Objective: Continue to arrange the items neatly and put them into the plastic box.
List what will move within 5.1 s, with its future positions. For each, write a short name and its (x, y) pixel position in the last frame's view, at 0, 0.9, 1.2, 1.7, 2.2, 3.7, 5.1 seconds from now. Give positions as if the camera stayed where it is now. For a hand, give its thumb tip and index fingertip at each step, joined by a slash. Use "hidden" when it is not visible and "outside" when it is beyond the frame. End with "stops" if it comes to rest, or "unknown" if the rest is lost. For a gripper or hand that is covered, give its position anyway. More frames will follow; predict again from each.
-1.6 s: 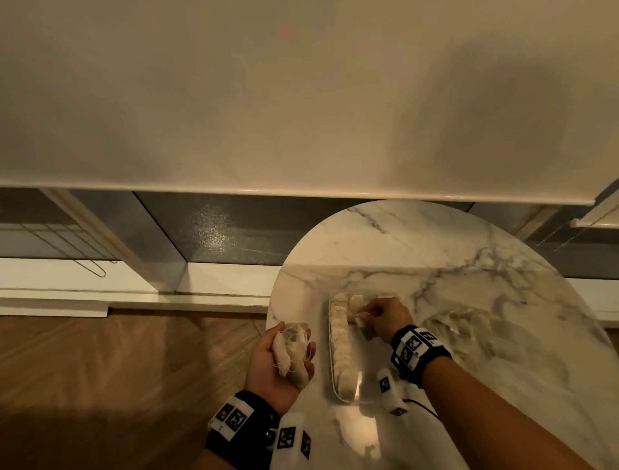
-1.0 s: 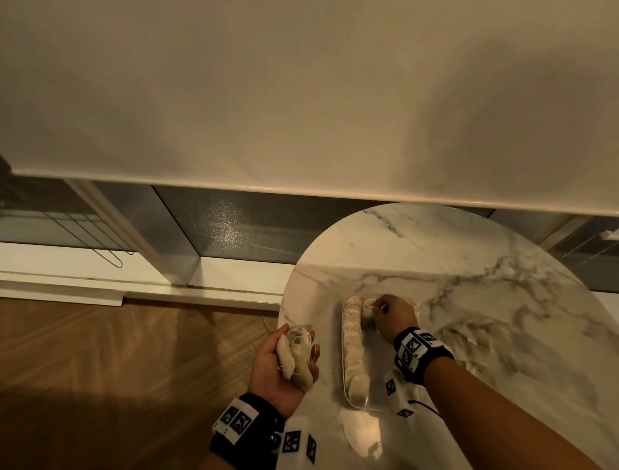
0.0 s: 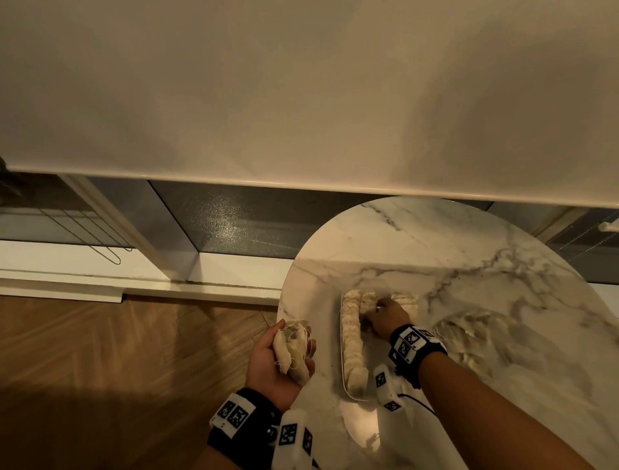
bunch of white tea bags: (292, 350) (322, 342) (322, 350) (316, 354) (312, 356) (344, 356) (305, 342)
white tea bag: hidden (340, 327) (337, 328) (340, 336) (368, 313) (390, 318) (377, 326)
left hand: (288, 323)/(307, 322) (319, 310)/(340, 313) (317, 316)/(342, 318) (311, 315)/(336, 322) (314, 324)/(337, 330) (350, 316)/(369, 325) (305, 315)/(324, 320)
right hand: (366, 313)/(372, 308) (338, 332)/(351, 326) (346, 321)/(353, 328) (344, 321)/(349, 329) (387, 302)/(386, 303) (424, 303)/(425, 305) (379, 323)/(382, 314)

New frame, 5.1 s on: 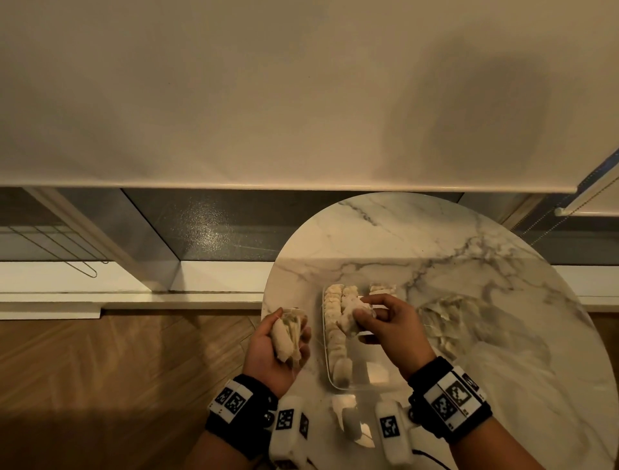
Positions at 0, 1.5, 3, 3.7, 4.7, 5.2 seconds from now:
bunch of white tea bags: (287, 336) (274, 346) (320, 350) (356, 356) (286, 361) (270, 353)
white tea bag: (355, 315) (356, 333) hidden hidden hidden hidden
white tea bag: hidden hidden (333, 337) (390, 309) (356, 321) (349, 316)
left hand: (286, 310)/(305, 314) (270, 320)/(291, 320) (318, 318)/(347, 323) (358, 324)/(378, 330) (285, 334)/(302, 335) (271, 327)/(287, 328)
right hand: (357, 312)/(359, 303) (362, 332)/(359, 328) (343, 329)/(343, 317) (397, 311)/(395, 315) (357, 320)/(359, 317) (349, 316)/(354, 313)

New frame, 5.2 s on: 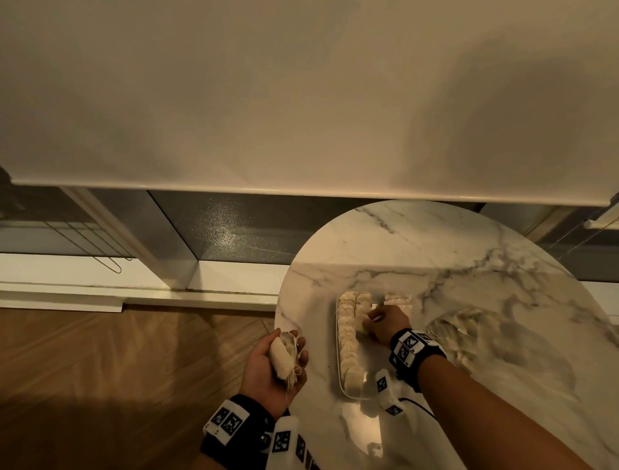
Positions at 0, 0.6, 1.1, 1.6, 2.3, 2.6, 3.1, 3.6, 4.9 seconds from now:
bunch of white tea bags: (283, 357) (297, 350) (323, 348) (328, 348) (317, 347) (315, 351) (300, 348) (293, 340) (289, 347)
white tea bag: hidden hidden (339, 338) (356, 345) (393, 310) (370, 323) (381, 346) (379, 350) (365, 335)
left hand: (285, 331)/(300, 333) (296, 325)/(312, 327) (322, 319)/(348, 320) (329, 319)/(353, 322) (316, 322)/(331, 325) (315, 325)/(324, 334) (299, 322)/(305, 327) (294, 313)/(303, 316) (290, 322)/(299, 324)
right hand: (363, 324)/(367, 321) (366, 324)/(375, 314) (339, 321)/(356, 346) (366, 330)/(365, 339) (403, 309)/(402, 312) (387, 326)/(387, 330) (383, 338)/(377, 332) (384, 345)/(378, 341) (359, 341)/(372, 338)

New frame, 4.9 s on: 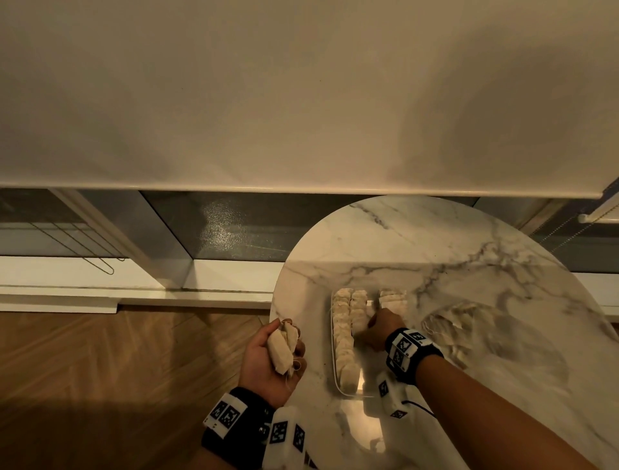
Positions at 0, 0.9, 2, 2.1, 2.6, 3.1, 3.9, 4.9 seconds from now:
bunch of white tea bags: (282, 347) (294, 345) (320, 347) (321, 350) (304, 354) (294, 356) (289, 354) (299, 354)
white tea bag: hidden hidden (340, 329) (344, 326) (386, 337) (365, 350) (359, 341) (361, 339)
left hand: (283, 321)/(293, 323) (292, 320)/(303, 321) (321, 318)/(342, 318) (321, 321)/(342, 320) (304, 327)/(312, 331) (291, 328)/(300, 331) (288, 327)/(296, 330) (299, 328)/(308, 331)
right hand: (354, 338)/(367, 335) (364, 318)/(368, 326) (349, 327)/(353, 334) (357, 323)/(359, 329) (393, 336)/(389, 334) (376, 348)/(369, 340) (369, 340)/(369, 339) (362, 355)/(360, 365)

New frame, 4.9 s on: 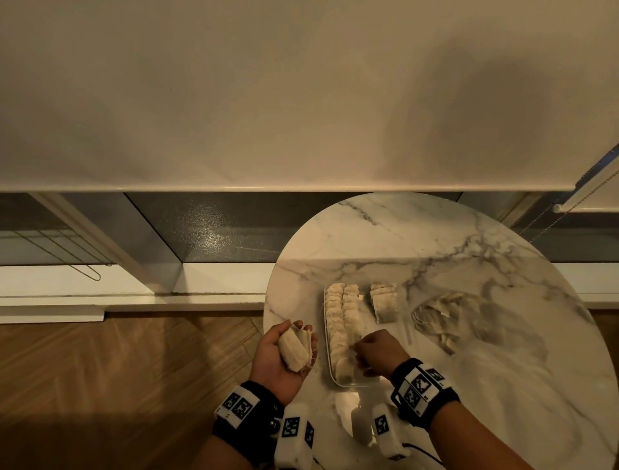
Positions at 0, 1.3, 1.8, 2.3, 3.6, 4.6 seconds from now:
white tea bag: hidden (323, 338) (364, 337) (355, 343) (354, 337) (354, 332)
right hand: (355, 347)/(354, 356) (331, 324)/(330, 326) (378, 332)/(366, 328) (358, 335)/(356, 332) (349, 367)/(350, 363) (349, 362)/(342, 362)

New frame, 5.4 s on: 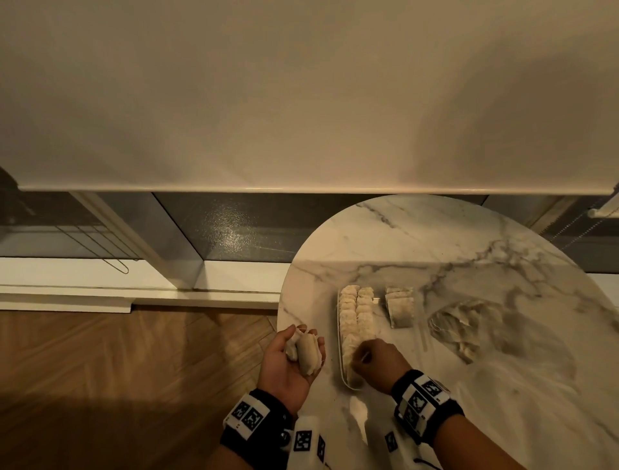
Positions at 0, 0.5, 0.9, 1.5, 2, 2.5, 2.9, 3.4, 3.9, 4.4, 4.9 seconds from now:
bunch of white tea bags: (305, 351) (303, 332) (313, 341) (296, 347) (288, 348) (281, 346) (281, 344) (283, 345) (282, 345) (286, 348) (304, 333)
white tea bag: hidden (317, 335) (327, 316) (374, 338) (391, 333) (369, 352) (367, 346) (367, 341) (365, 341) (365, 341) hidden
left hand: (298, 327)/(309, 328) (300, 311)/(313, 310) (308, 318)/(325, 318) (295, 328)/(304, 327) (287, 327)/(296, 328) (281, 326)/(290, 327) (279, 325)/(288, 327) (280, 325)/(289, 327) (280, 326)/(290, 328) (281, 327)/(293, 328) (295, 316)/(314, 312)
right hand: (351, 360)/(352, 359) (326, 344)/(326, 348) (333, 320)/(341, 328) (387, 337)/(385, 330) (390, 338)/(390, 338) (373, 337)/(370, 338) (370, 335)/(369, 329) (362, 358)/(373, 344) (370, 357)/(381, 347) (366, 342)/(379, 337) (318, 347)/(332, 350)

